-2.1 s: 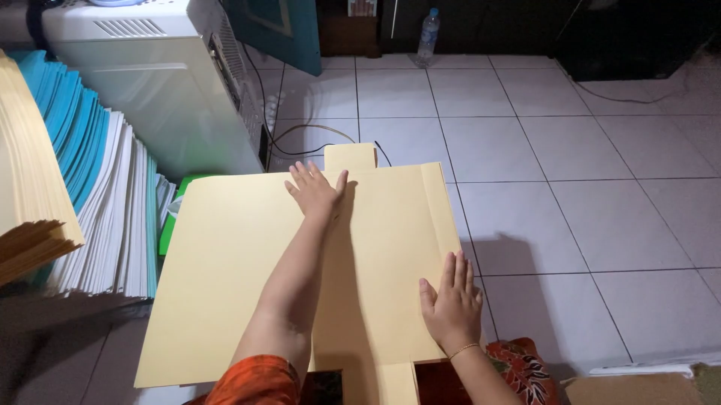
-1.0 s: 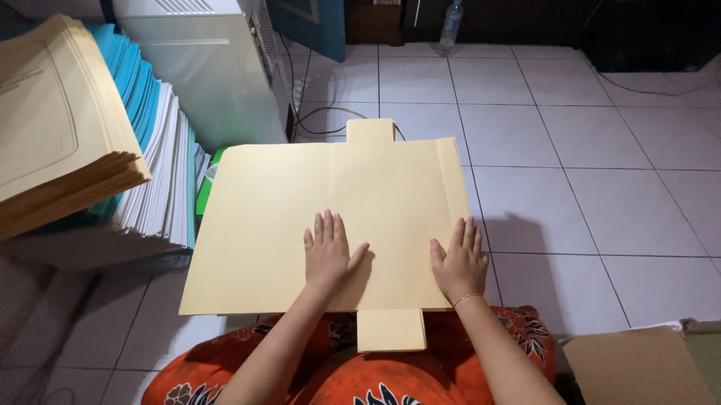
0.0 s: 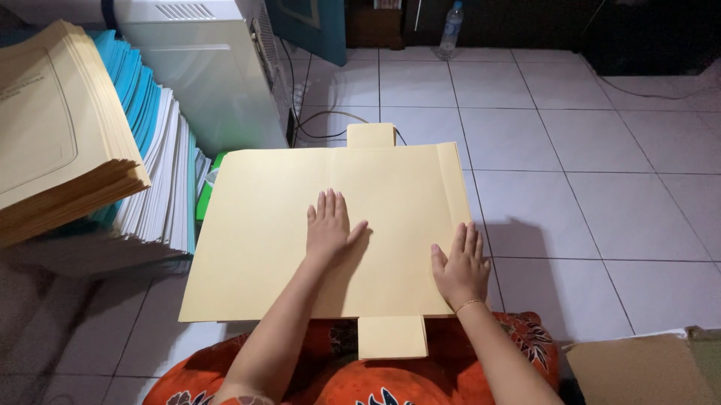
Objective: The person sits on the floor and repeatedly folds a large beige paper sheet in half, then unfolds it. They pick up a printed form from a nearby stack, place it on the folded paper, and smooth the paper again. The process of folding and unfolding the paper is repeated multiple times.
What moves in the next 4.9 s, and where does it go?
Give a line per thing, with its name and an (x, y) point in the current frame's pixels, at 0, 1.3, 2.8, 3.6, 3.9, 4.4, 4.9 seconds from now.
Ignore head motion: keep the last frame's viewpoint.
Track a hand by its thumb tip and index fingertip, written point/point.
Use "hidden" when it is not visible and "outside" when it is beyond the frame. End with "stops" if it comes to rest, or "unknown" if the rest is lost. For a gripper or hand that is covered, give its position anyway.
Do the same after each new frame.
left hand: (368, 224)/(339, 196) (355, 285)/(341, 255) (382, 165)/(347, 149) (417, 182)/(404, 155) (366, 175)/(341, 157) (365, 258)/(336, 235) (364, 205)/(335, 183)
right hand: (436, 247)/(462, 228) (435, 244)/(460, 225) (431, 262)/(460, 237) (432, 260)/(461, 235) (432, 259)/(460, 237) (434, 246)/(460, 226) (434, 254)/(462, 233)

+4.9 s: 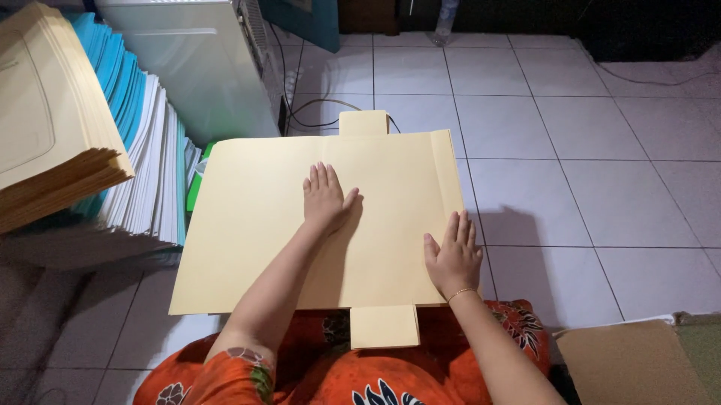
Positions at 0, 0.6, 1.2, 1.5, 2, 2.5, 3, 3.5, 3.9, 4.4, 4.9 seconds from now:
left hand: (359, 190)/(330, 169) (362, 249)/(333, 224) (359, 176)/(330, 156) (359, 207)/(332, 185) (358, 254)/(328, 226) (374, 155)/(338, 141) (351, 154)/(321, 139) (394, 162)/(371, 142) (421, 179)/(406, 151) (356, 181)/(332, 159) (356, 270)/(329, 241)
right hand: (428, 237)/(455, 217) (429, 230)/(455, 210) (431, 234)/(458, 215) (431, 232)/(457, 212) (429, 232)/(455, 212) (431, 251)/(460, 226) (432, 252)/(461, 226) (432, 252)/(460, 227) (432, 253)/(461, 228) (436, 248)/(464, 224) (448, 233)/(456, 224)

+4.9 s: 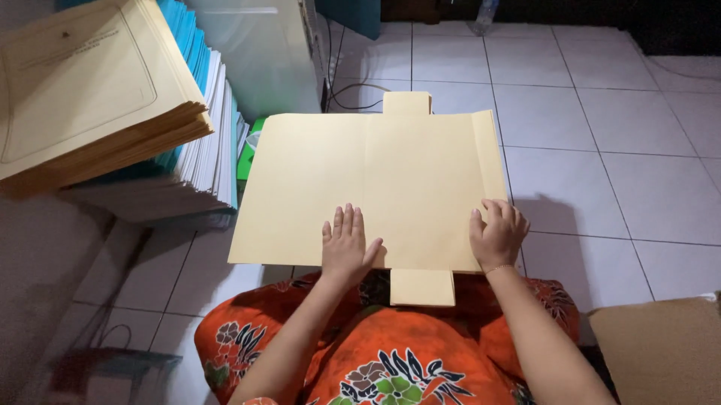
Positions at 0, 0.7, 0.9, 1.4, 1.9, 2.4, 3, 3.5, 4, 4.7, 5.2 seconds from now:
beige folder with printed cover: (85, 79) (85, 79) (85, 79) (85, 79) (85, 79) (85, 79) (85, 79) (85, 79) (85, 79) (74, 82) (276, 138)
left hand: (383, 239)/(359, 212) (334, 215)/(305, 195) (385, 232)/(380, 204) (273, 222)/(248, 209) (387, 237)/(385, 208) (272, 219)/(247, 208) (339, 225)/(325, 199) (371, 223)/(350, 197) (379, 220)/(363, 190) (135, 165)/(93, 133) (294, 226)/(304, 215)
right hand: (474, 211)/(483, 204) (434, 213)/(458, 194) (384, 228)/(384, 204) (475, 229)/(497, 214) (387, 232)/(387, 208) (469, 229)/(497, 215) (439, 230)/(456, 208) (404, 221)/(423, 198) (388, 223)/(401, 198) (192, 132)/(160, 105) (389, 213)/(380, 206)

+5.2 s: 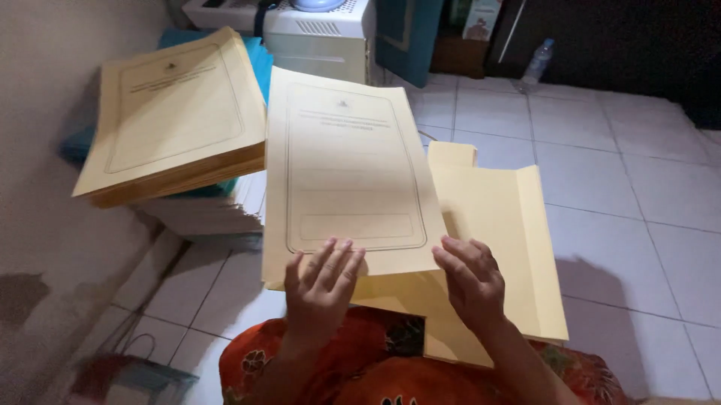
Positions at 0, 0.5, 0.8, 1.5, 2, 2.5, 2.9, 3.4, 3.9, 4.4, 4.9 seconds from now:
beige folder with printed cover: (347, 174) (448, 243) (446, 242) (455, 246) (441, 246) (448, 247) (410, 234) (410, 236) (412, 236) (411, 246) (409, 245)
left hand: (349, 262)/(361, 252) (438, 332)/(436, 304) (436, 327)/(433, 306) (393, 276)/(403, 278) (423, 326)/(410, 287) (403, 303)/(409, 299) (316, 279)/(316, 285) (327, 294)/(323, 307) (437, 251)/(418, 220) (440, 267)/(415, 235) (438, 264)/(414, 232)
right hand: (445, 261)/(437, 253) (500, 348)/(508, 318) (499, 336)/(527, 304) (483, 323)/(499, 300) (485, 334)/(495, 318) (500, 327)/(500, 306) (547, 327)/(537, 308) (545, 326)/(551, 314) (544, 329)/(544, 306) (500, 244)/(531, 232) (504, 224)/(536, 218)

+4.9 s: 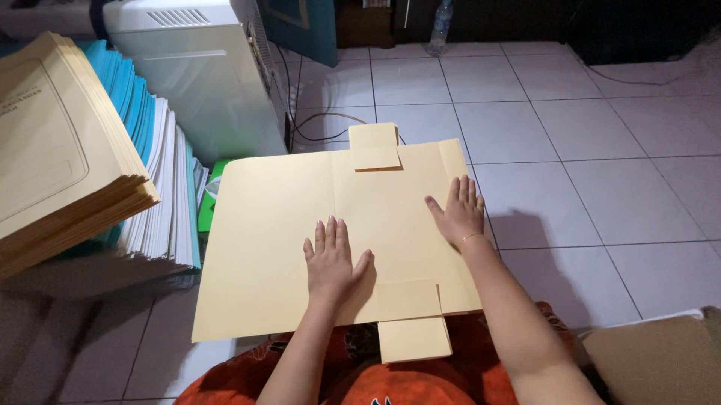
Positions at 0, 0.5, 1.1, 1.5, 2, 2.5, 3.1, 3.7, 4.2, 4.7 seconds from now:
left hand: (371, 251)/(343, 223) (373, 251)/(344, 224) (371, 251)/(342, 223) (373, 253)/(344, 225) (374, 254)/(345, 226) (369, 248)/(340, 220) (367, 245)/(338, 219) (365, 243)/(338, 218) (355, 239)/(338, 217) (353, 241)/(338, 217)
right hand: (428, 195)/(457, 181) (435, 237)/(467, 217) (425, 195)/(452, 178) (445, 276)/(476, 251) (418, 159)/(443, 146) (432, 269)/(457, 235) (400, 319)/(423, 256) (390, 300)/(407, 261) (357, 308)/(357, 271) (363, 307)/(370, 270)

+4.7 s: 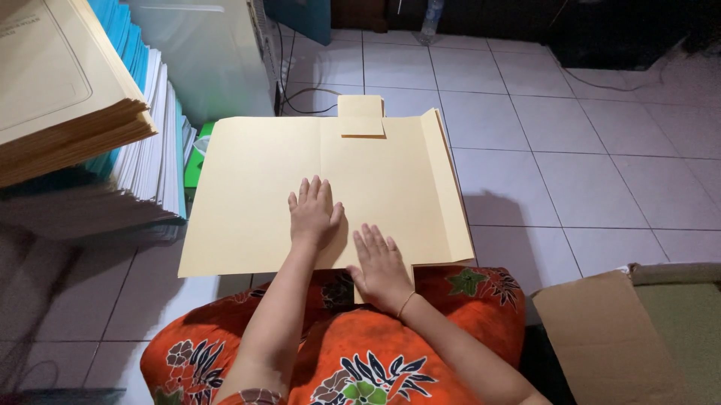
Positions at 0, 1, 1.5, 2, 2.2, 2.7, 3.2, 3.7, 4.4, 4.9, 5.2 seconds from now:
right hand: (347, 266)/(355, 234) (406, 141)/(426, 132) (420, 231)/(443, 212) (408, 165)/(431, 151) (402, 142)/(425, 131) (420, 247)/(447, 226) (402, 147)/(427, 134) (412, 192)/(438, 177) (377, 257)/(391, 228) (347, 267)/(354, 235) (413, 252)/(434, 230)

